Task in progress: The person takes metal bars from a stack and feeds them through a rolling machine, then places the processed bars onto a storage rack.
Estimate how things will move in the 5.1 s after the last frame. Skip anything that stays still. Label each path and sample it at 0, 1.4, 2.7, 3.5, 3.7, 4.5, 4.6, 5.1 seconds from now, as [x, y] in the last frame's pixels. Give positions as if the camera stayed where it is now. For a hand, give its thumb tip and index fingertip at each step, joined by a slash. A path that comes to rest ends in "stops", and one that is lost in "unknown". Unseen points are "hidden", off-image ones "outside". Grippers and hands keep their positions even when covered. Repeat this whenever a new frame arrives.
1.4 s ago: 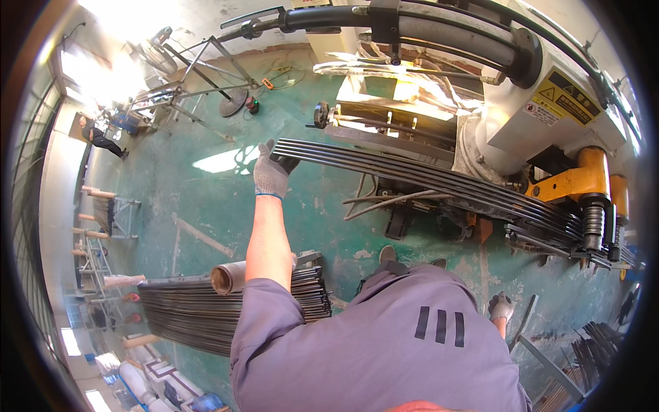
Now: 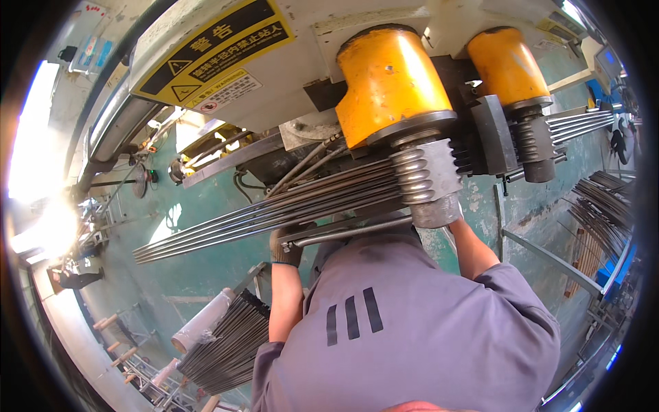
bundle of dark metal bars: [376, 185] [447, 151] [477, 186] [476, 187] [476, 187] [484, 191] [475, 194] [477, 184]
left hand: [307, 224]/[305, 212] [194, 243]/[205, 212] unknown
right hand: [434, 199]/[433, 199] [496, 141]/[480, 129] [480, 113]/[480, 102] [486, 119]/[482, 104] [490, 118]/[484, 104] [471, 127]/[470, 117] stops

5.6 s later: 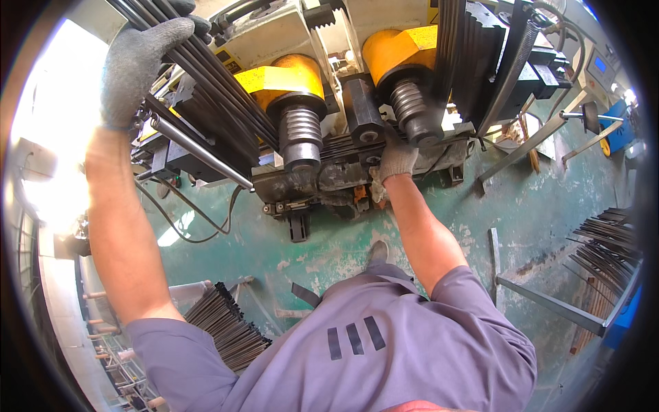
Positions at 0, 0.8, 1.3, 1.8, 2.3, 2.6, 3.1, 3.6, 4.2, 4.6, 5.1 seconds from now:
bundle of dark metal bars: [345, 149] [538, 346] [595, 342] hidden hidden hidden hidden hidden hidden hidden hidden
bundle of dark metal bars: hidden hidden hidden hidden hidden hidden hidden hidden [209, 359] [194, 363] [206, 358]
left hand: [190, 20]/[197, 5] [370, 280]/[377, 258] [505, 322]/[509, 311] [485, 318]/[484, 308] [338, 361]/[333, 355] [225, 399]/[220, 398] [210, 394]/[205, 398] [211, 395]/[210, 400] [212, 395]/[213, 400] [211, 395]/[210, 399] [230, 360]/[227, 359]
right hand: [383, 126]/[386, 121] [547, 322]/[547, 319] [612, 327]/[611, 329] [578, 292]/[580, 287] [461, 287]/[464, 277] [382, 284]/[382, 271] [265, 341]/[253, 327] [254, 344]/[249, 333] [236, 342]/[241, 339] [223, 345]/[229, 340] [247, 330]/[251, 316]

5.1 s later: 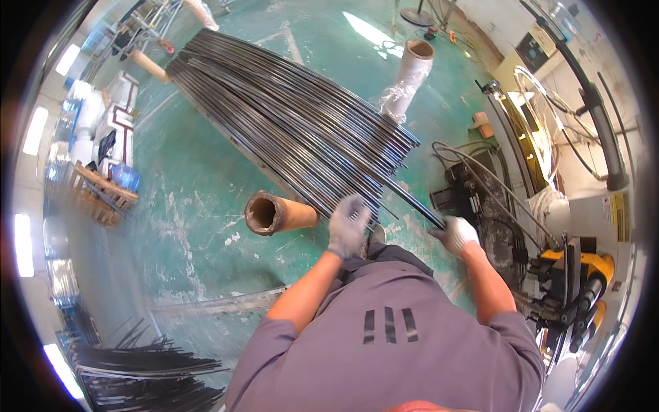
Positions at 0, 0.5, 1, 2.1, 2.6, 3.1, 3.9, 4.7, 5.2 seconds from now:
bundle of dark metal bars: [314, 146] [376, 225] [508, 262] [575, 274] [571, 273] [569, 272] [575, 269] [554, 259] [580, 212]
left hand: [362, 210]/[357, 200] [372, 200]/[373, 204] [516, 204]/[517, 197] [552, 132]/[552, 139] [565, 184]/[566, 193] [566, 192]/[567, 199] [559, 163]/[563, 171] [568, 207]/[566, 214] [505, 74]/[513, 83]
right hand: [430, 234]/[444, 232] [479, 323]/[482, 329] [519, 338]/[519, 329] [567, 317]/[564, 316] [561, 301]/[563, 299] [556, 306]/[557, 302] [560, 304]/[564, 299] [548, 314]/[547, 312] [491, 328]/[485, 323]

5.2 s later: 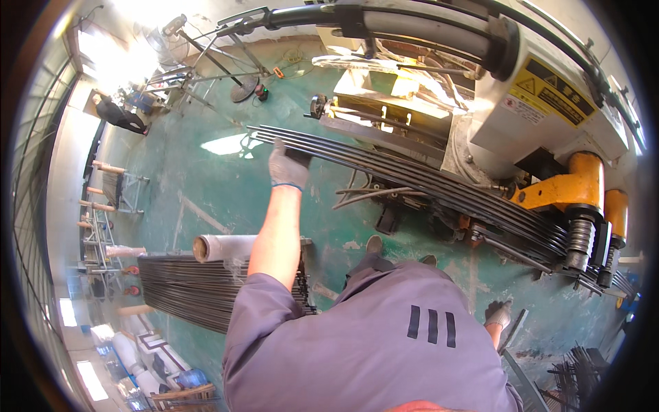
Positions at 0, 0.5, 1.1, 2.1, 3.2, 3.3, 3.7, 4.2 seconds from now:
bundle of dark metal bars: [474, 196] [437, 184] [471, 195] [497, 205] [529, 207] [529, 207] [582, 252] [558, 221]
left hand: [276, 138]/[291, 133] [259, 127]/[269, 122] [255, 131]/[266, 129] [436, 196]/[438, 199] [422, 194]/[438, 200] [440, 170]/[457, 175] [568, 124]/[547, 113] unknown
right hand: [510, 301]/[502, 300] [470, 331]/[472, 325] [483, 303]/[478, 305] [506, 294]/[508, 289] [508, 298]/[505, 299] [510, 301]/[506, 302] [555, 287]/[556, 279] [590, 255]/[586, 243]

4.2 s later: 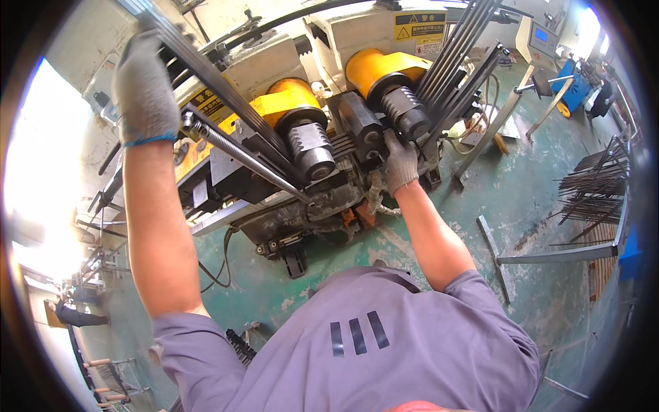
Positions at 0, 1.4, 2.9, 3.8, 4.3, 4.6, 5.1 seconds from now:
bundle of dark metal bars: [345, 147] [345, 148] [337, 160] [397, 207] [588, 291] [598, 266] hidden
left hand: [146, 22]/[166, 25] outside [264, 20]/[251, 11] [236, 149]/[232, 125] [484, 280]/[488, 267] [529, 271]/[527, 265] [520, 275]/[515, 269]
right hand: [389, 131]/[383, 129] [380, 119]/[385, 113] [375, 131]/[376, 126] [426, 181]/[425, 177] [607, 270]/[609, 271] [620, 244]/[620, 247] [590, 221]/[590, 221]

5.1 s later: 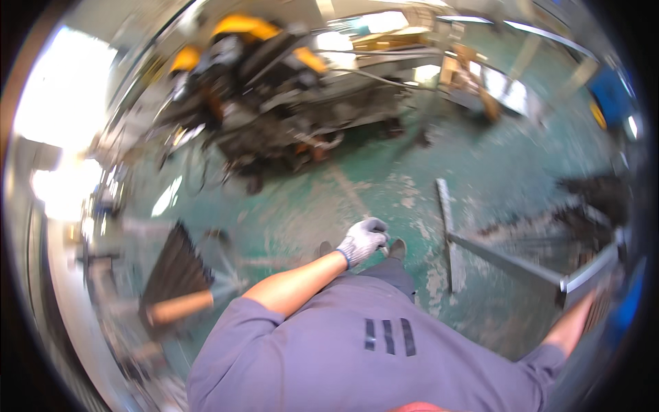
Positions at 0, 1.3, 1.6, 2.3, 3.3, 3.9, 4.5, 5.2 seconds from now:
bundle of dark metal bars: hidden hidden hidden hidden [175, 282] [163, 274] [182, 246] [176, 161]
left hand: [381, 239]/[384, 230] [151, 309]/[150, 313] [152, 312]/[151, 313] [154, 314]/[151, 315] [152, 311]/[151, 312] [168, 279]/[166, 280] [166, 254]/[166, 254] [135, 176]/[136, 169]
right hand: [564, 232]/[567, 234] [193, 251]/[194, 247] [172, 268]/[173, 265] [194, 261]/[195, 257] [191, 265]/[194, 262] [188, 242]/[193, 235] [237, 192]/[238, 189] [256, 126]/[259, 124]

